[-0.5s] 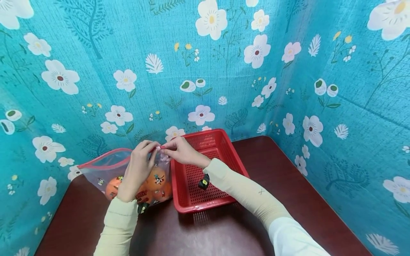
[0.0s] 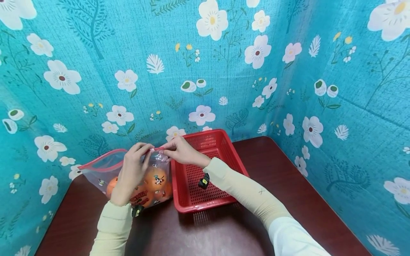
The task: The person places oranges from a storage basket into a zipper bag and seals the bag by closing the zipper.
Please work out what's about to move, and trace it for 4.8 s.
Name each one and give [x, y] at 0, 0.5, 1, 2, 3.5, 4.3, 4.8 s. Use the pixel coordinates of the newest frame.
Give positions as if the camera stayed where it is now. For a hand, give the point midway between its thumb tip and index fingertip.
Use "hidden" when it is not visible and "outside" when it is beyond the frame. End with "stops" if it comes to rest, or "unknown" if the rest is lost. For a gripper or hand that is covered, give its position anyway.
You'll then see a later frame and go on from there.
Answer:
left hand: [157, 150] [147, 153] [136, 159] [114, 167] [88, 174] [78, 174] [94, 177]
right hand: [162, 152] [163, 153] [164, 154] [166, 156] [167, 156] [165, 156] [167, 167]

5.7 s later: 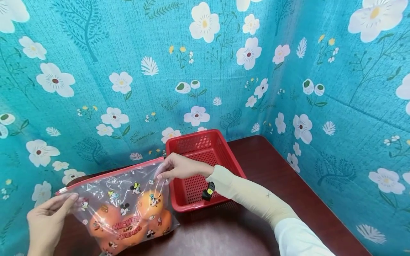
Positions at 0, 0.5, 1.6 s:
clear Mickey-print zipper bag of oranges: [123, 208] [128, 203] [132, 196]
left hand: [79, 193] [91, 186] [98, 184]
right hand: [160, 180] [161, 173] [162, 161]

